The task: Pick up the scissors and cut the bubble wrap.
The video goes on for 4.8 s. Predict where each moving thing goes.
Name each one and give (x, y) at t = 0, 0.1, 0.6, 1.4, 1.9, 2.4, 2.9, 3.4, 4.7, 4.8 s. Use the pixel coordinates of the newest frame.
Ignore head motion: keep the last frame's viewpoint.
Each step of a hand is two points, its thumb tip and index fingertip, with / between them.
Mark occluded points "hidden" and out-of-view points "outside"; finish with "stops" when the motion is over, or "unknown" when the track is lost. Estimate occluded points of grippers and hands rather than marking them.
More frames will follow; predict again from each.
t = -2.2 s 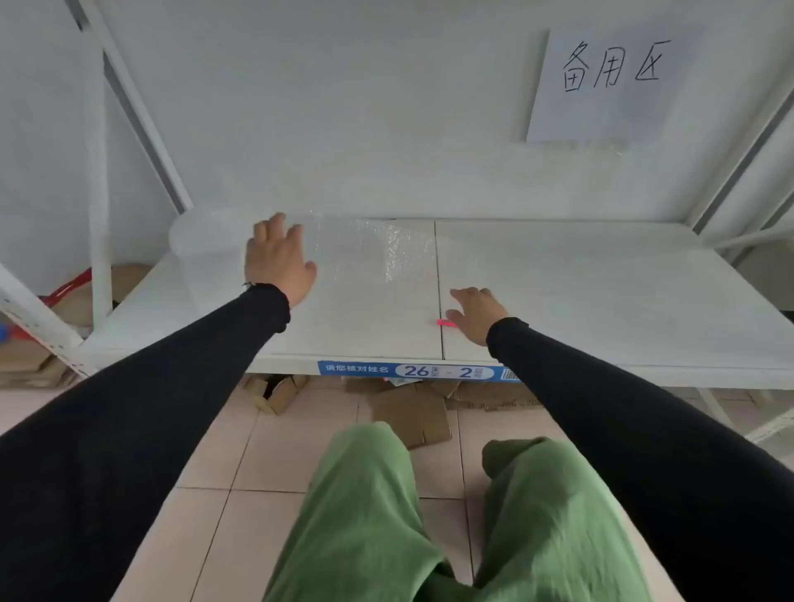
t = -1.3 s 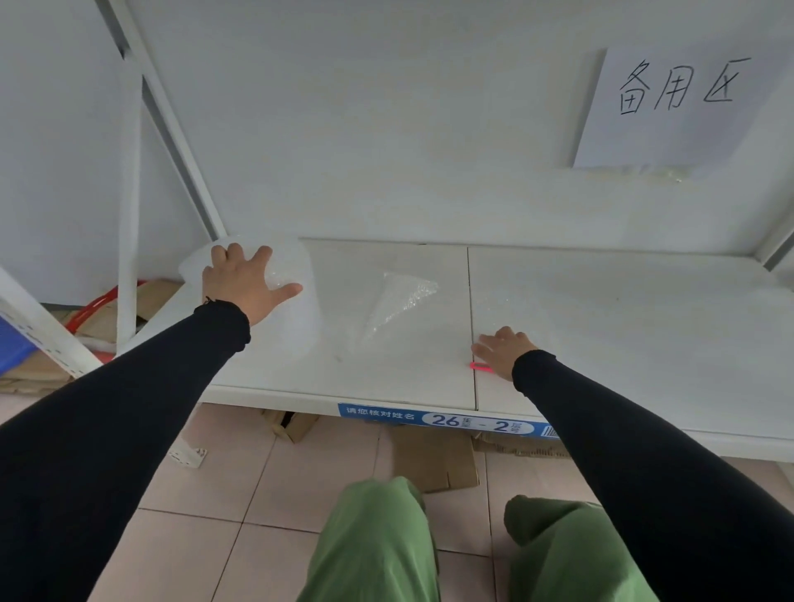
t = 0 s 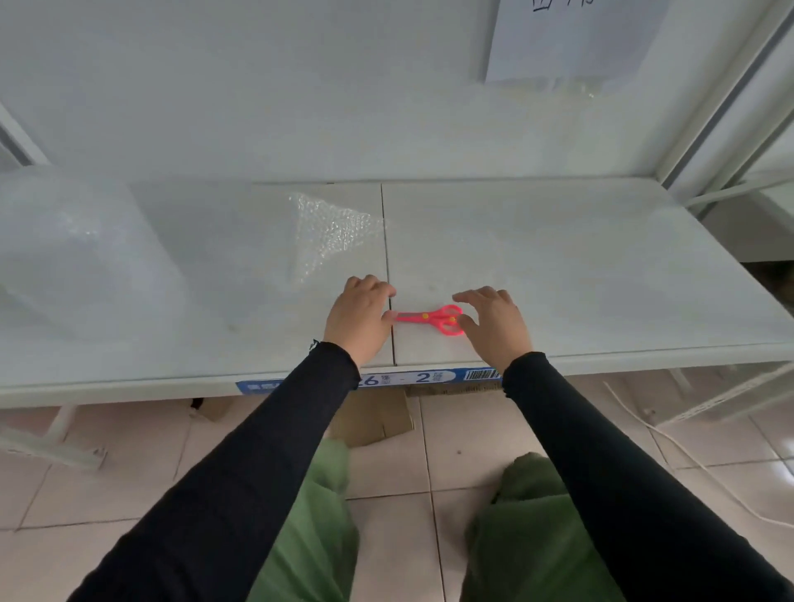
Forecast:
pink scissors: (428, 318) (428, 318) (432, 304) (493, 247) (490, 258) (496, 240) (528, 195) (509, 190) (422, 243) (421, 243)
roll of bubble wrap: (87, 254) (87, 254) (87, 254) (87, 254) (87, 254) (87, 254) (139, 250) (146, 257) (154, 261) (157, 259)
left hand: (393, 307)/(392, 290) (402, 311)/(400, 299) (416, 312)/(406, 312) (373, 284)/(374, 274) (367, 284)/(372, 278) (369, 289)/(370, 281) (398, 262)/(424, 280) (390, 243)/(401, 241) (393, 228)/(406, 220) (402, 225)/(411, 221)
right hand: (460, 313)/(456, 298) (460, 315)/(452, 303) (445, 314)/(449, 309) (493, 275)/(508, 273) (499, 279)/(512, 270) (505, 262)/(515, 251) (524, 228)/(540, 215) (504, 223)/(514, 224) (419, 266)/(407, 298) (419, 267)/(406, 298)

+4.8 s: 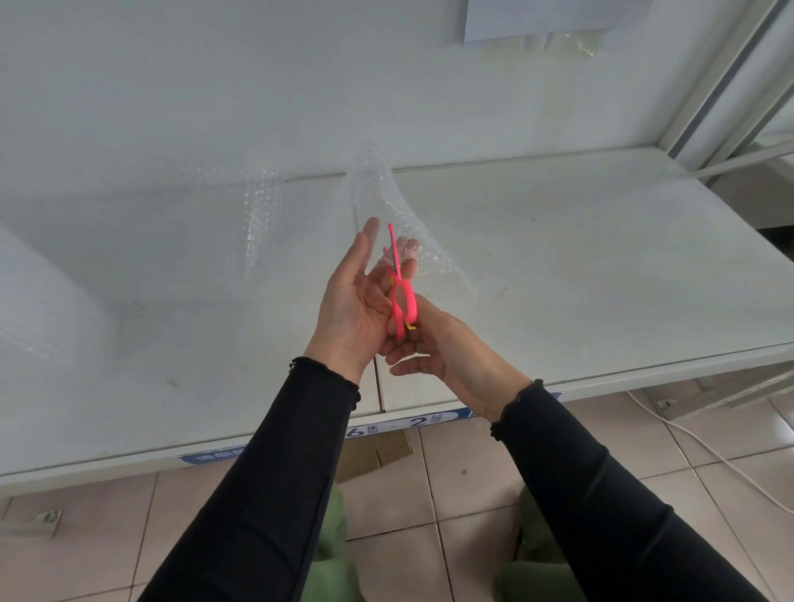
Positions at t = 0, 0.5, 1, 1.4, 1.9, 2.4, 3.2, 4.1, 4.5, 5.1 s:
pink scissors: (401, 283) (403, 278) (402, 275) (398, 276) (402, 269) (409, 255) (428, 233) (425, 243) (422, 241) (424, 234)
roll of bubble wrap: (50, 310) (52, 309) (51, 308) (49, 308) (60, 326) (59, 314) (44, 304) outside (277, 243) (277, 246)
left hand: (375, 238)/(387, 228) (368, 238)/(386, 224) (366, 240)/(385, 224) (357, 235)/(376, 221) (364, 242)/(382, 228) (399, 245)/(406, 246) (406, 270)/(420, 258) (403, 173)/(384, 120) (401, 180)/(401, 185) (403, 188)/(402, 194)
right hand: (401, 293)/(389, 334) (403, 282)/(392, 328) (405, 288)/(396, 315) (402, 295)/(393, 328) (407, 287)/(394, 313) (409, 279)/(396, 294) (428, 240)/(422, 273) (429, 261)/(427, 283) (431, 263)/(428, 286) (430, 261)/(430, 279)

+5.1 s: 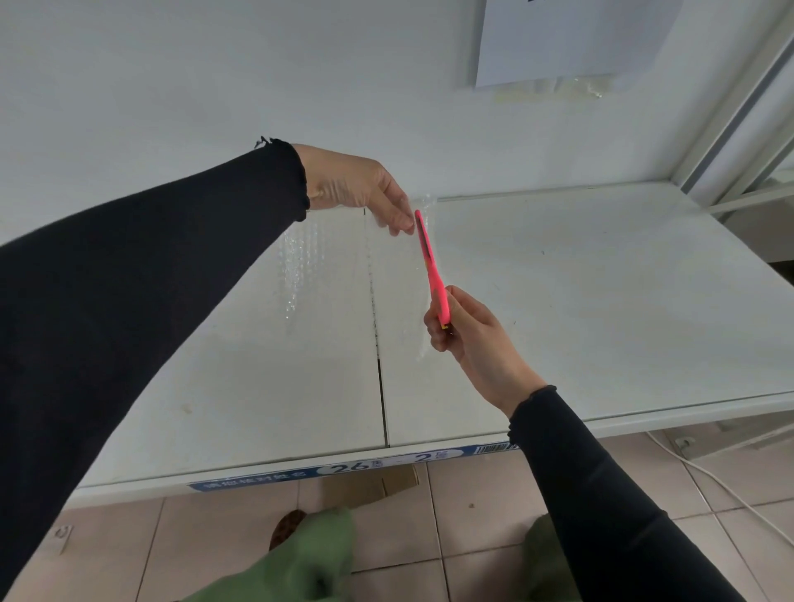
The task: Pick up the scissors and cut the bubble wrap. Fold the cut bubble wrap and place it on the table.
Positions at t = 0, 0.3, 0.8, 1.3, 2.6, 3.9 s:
pink scissors: (433, 269) (432, 265) (433, 261) (432, 257) (365, 391) (365, 415)
roll of bubble wrap: (292, 283) (291, 281) (294, 285) (295, 289) (60, 334) (60, 334)
left hand: (413, 230)/(412, 234) (410, 231)/(410, 238) (414, 237)/(414, 247) (416, 246)/(418, 257) (355, 373)/(334, 375) (374, 293)/(362, 288)
right hand: (438, 300)/(437, 319) (438, 296)/(435, 314) (440, 296)/(437, 311) (438, 289)/(435, 304) (386, 394)/(390, 386) (458, 318)/(468, 312)

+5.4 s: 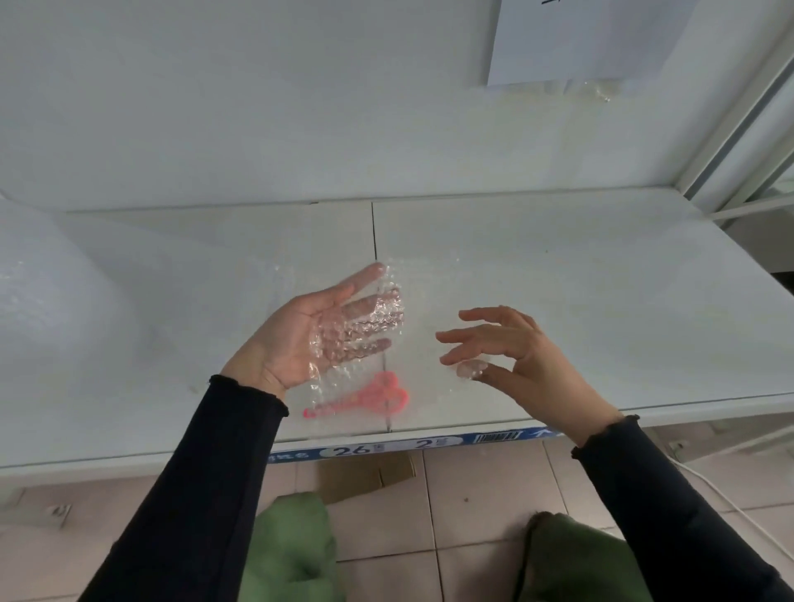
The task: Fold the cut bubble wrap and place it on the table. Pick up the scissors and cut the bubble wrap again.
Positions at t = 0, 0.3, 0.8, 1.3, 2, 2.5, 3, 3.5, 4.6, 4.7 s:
cut piece of bubble wrap: (391, 333) (410, 326) (439, 313) (450, 302) (525, 305) (562, 311) (563, 327) (562, 326) (570, 327) (570, 327)
left hand: (354, 288)/(380, 273) (370, 317)/(391, 293) (362, 271)/(409, 284) (409, 321)/(408, 290) (473, 309)/(465, 250) (528, 316)/(525, 299) (526, 325)/(553, 310) (555, 333)/(544, 301) (337, 386)/(331, 376) (349, 400)/(334, 389)
right hand: (458, 363)/(444, 358) (480, 336)/(469, 335) (501, 300)/(505, 306) (521, 289)/(539, 282) (596, 300)/(569, 295) (609, 314)/(597, 295) (606, 327)/(592, 314) (567, 329)/(590, 299) (396, 374)/(387, 363) (393, 380)/(383, 374)

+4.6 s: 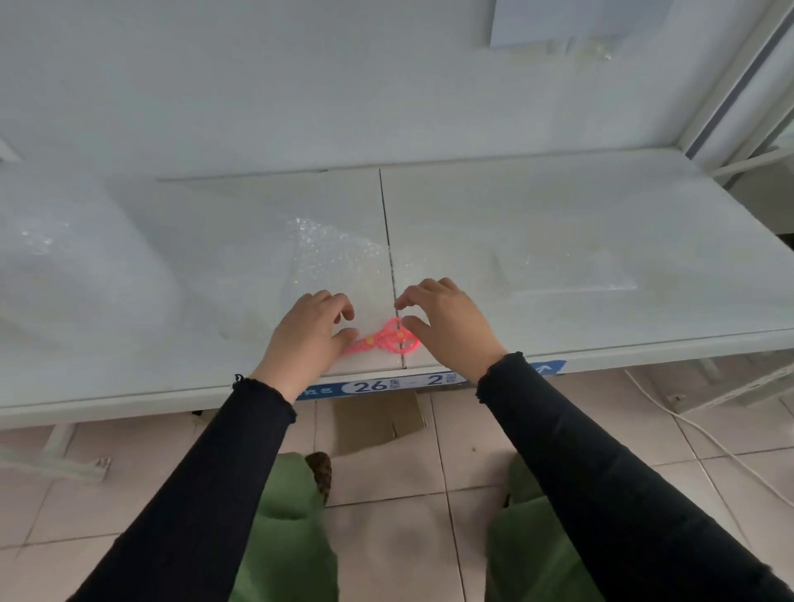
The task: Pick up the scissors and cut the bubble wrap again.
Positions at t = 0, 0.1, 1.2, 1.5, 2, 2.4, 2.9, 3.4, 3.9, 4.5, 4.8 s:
pink scissors: (378, 339) (378, 339) (375, 334) (374, 331) (358, 262) (296, 263) (364, 273) (415, 257) (428, 254) (422, 256) (418, 283)
left hand: (356, 328)/(349, 320) (367, 340)/(352, 332) (367, 338)/(351, 324) (368, 338)/(357, 333) (324, 257)/(308, 241) (165, 224)/(101, 176) (83, 278)/outside (250, 277)/(247, 229) (344, 298)/(345, 297) (362, 295)/(360, 281) (364, 299)/(363, 293)
right hand: (409, 315)/(400, 307) (406, 321)/(396, 317) (394, 332)/(390, 322) (387, 330)/(392, 322) (372, 278)/(382, 276) (308, 276)/(329, 289) (373, 283)/(394, 294) (420, 271)/(431, 288) (432, 272)/(440, 289) (436, 272)/(448, 268) (434, 290)/(445, 281)

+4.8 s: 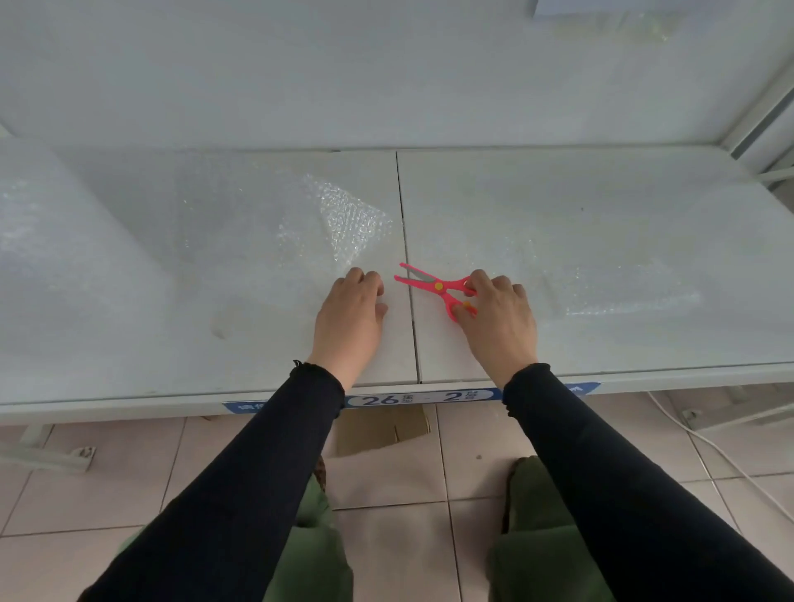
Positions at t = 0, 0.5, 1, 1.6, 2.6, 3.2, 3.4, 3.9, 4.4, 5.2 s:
pink scissors: (440, 287) (451, 221) (471, 209) (432, 263) (446, 249) (452, 246) (451, 245) (450, 248) (449, 250) (445, 243)
roll of bubble wrap: (65, 246) (70, 244) (83, 247) (90, 256) (98, 258) (103, 268) stops
left hand: (377, 300)/(375, 294) (408, 250)/(434, 278) (399, 205)/(411, 198) (393, 203)/(411, 189) (419, 206)/(439, 195) (409, 204)/(430, 188) (404, 204)/(428, 186) (407, 203)/(429, 187) (409, 204)/(429, 186) (402, 205)/(426, 185)
right hand: (456, 295)/(469, 285) (465, 237)/(475, 226) (458, 250)/(461, 251) (435, 268)/(416, 316) (451, 248)/(428, 296) (454, 248)/(435, 295) (454, 251)/(433, 296) (451, 260)/(439, 297) (446, 272)/(436, 290) (446, 266)/(434, 292)

